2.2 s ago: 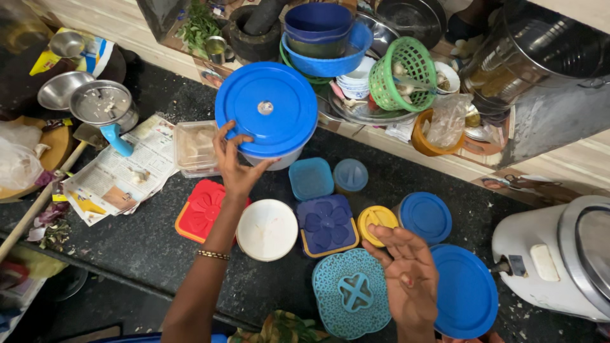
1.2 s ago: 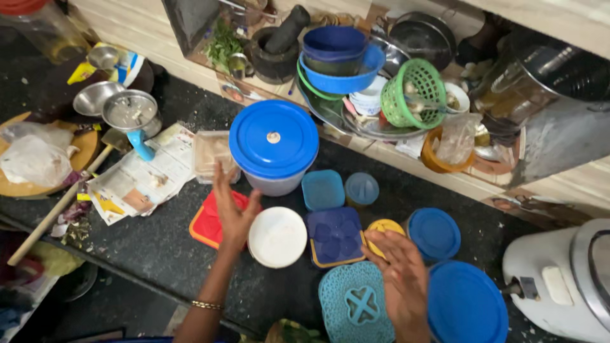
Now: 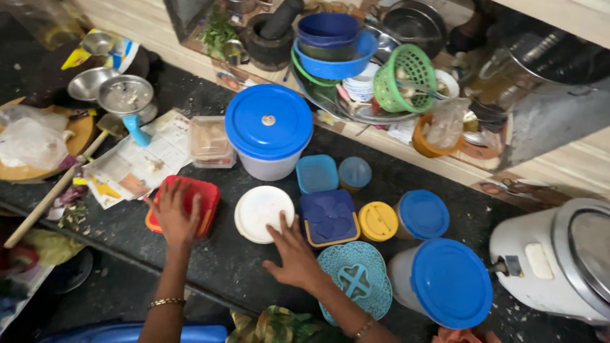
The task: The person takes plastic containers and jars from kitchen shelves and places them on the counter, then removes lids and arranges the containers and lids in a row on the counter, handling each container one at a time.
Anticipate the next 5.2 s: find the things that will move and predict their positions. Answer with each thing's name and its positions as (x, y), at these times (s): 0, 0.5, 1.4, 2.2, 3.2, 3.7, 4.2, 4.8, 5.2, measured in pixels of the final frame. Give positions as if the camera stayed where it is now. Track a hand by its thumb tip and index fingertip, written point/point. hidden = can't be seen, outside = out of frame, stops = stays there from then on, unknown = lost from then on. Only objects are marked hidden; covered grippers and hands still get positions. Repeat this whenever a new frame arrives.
square box with red flower lid: (183, 207) (199, 219) (199, 219) (199, 219) (199, 219) (199, 219) hidden hidden hidden
round tub with white lid: (264, 214) (250, 214) (250, 214) (250, 214) (250, 214) (250, 214) hidden hidden hidden
square box with navy flower lid: (329, 217) (331, 216) (307, 216) (327, 223) (327, 223) (327, 223) (327, 223) hidden hidden
teal container with patterned lid: (355, 282) (355, 282) (355, 282) (361, 277) (378, 281) (378, 281) (378, 281) hidden hidden
left hand: (197, 196)/(185, 183) (285, 229)/(283, 213) (324, 253)/(322, 228) (354, 299)/(360, 256) (374, 267)/(385, 242) (421, 284)/(465, 270) outside outside unknown
right hand: (266, 266)/(269, 226) (289, 232)/(297, 205) (323, 239)/(329, 211) (359, 278)/(370, 246) (440, 278)/(473, 266) outside/(545, 339) outside unknown

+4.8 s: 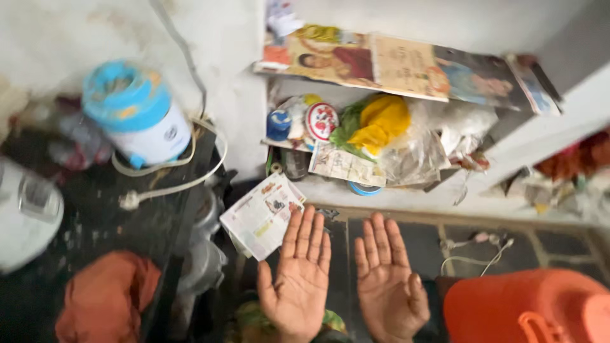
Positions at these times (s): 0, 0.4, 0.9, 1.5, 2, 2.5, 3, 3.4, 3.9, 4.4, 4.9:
left hand: (257, 259)/(298, 210) (330, 174)/(364, 146) (373, 116)/(406, 107) (480, 85)/(494, 80) (528, 72)/(537, 69) (602, 42)/(583, 39) outside outside outside outside outside
right hand: (416, 273)/(389, 220) (464, 208)/(444, 170) (483, 163)/(471, 141) (580, 119)/(560, 106) outside/(592, 101) outside outside outside outside outside outside

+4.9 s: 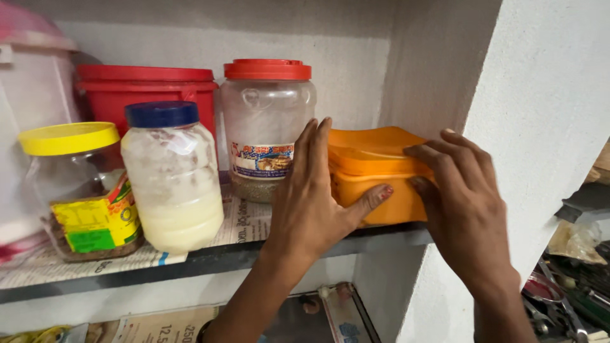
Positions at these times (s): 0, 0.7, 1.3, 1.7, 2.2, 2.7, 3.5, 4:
orange square lidded box: (379, 175) (346, 271) outside outside outside hidden hidden hidden
jar of white powder with navy lid: (173, 178) (173, 178) (173, 178) (161, 179) (192, 184) outside outside hidden
left hand: (389, 192)/(320, 120) outside/(247, 240) unknown
right hand: (413, 182)/(415, 154) (420, 335)/(458, 307) (170, 315)/(219, 204) (115, 237)/(186, 157) (124, 243)/(205, 166) outside outside unknown

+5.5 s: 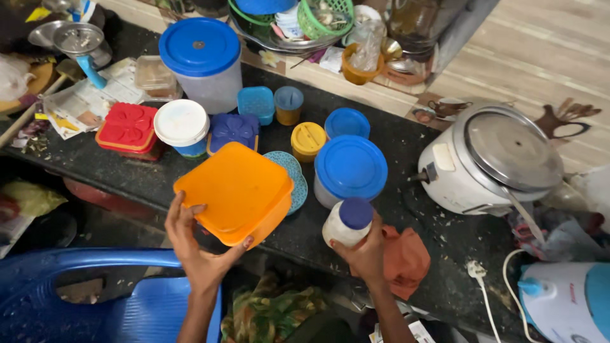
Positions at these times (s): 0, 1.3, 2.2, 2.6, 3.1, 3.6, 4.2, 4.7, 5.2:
orange square lidded box: (235, 193) (154, 183) (167, 176) (164, 176) (160, 172) (160, 172) hidden hidden hidden
jar of white powder with navy lid: (348, 223) (297, 213) (281, 211) (283, 205) (283, 199) (282, 185) (282, 185) hidden hidden
left hand: (248, 236)/(203, 208) (193, 219)/(154, 207) (206, 212)/(172, 198) (206, 213)/(179, 196) (218, 214)/(176, 187) (242, 199)/(287, 184) outside outside unknown
right hand: (332, 240)/(363, 207) (288, 228)/(318, 205) (275, 228)/(304, 202) (276, 221)/(306, 198) (281, 218)/(313, 195) (381, 297)/(380, 250) outside unknown

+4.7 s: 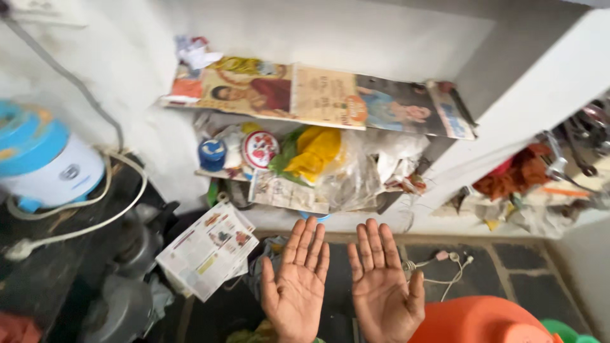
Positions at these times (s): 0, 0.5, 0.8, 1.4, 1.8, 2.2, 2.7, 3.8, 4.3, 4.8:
left hand: (262, 258)/(302, 223) (303, 174)/(333, 152) (295, 138)/(326, 122) (352, 88)/(364, 76) (466, 20)/(471, 2) outside outside outside outside outside
right hand: (422, 270)/(382, 227) (444, 203)/(419, 172) (428, 175)/(417, 147) (479, 90)/(482, 64) (551, 9)/outside outside outside outside outside outside

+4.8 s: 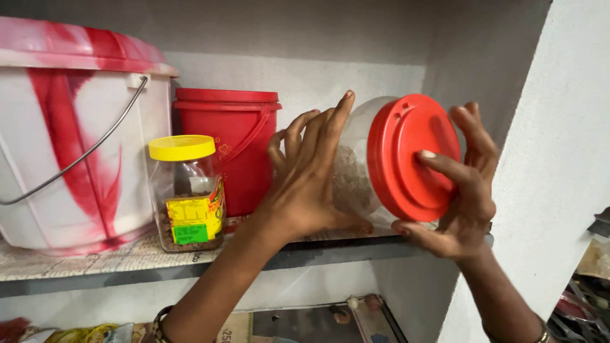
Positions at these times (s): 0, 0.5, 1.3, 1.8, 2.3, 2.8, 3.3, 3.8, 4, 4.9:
large clear jar with red lid: (396, 162) (393, 166) (329, 342) outside hidden hidden hidden hidden hidden hidden
left hand: (366, 238)/(345, 97) (370, 233)/(345, 110) outside unknown
right hand: (395, 223)/(432, 154) (381, 240)/(453, 143) outside/(400, 331) unknown

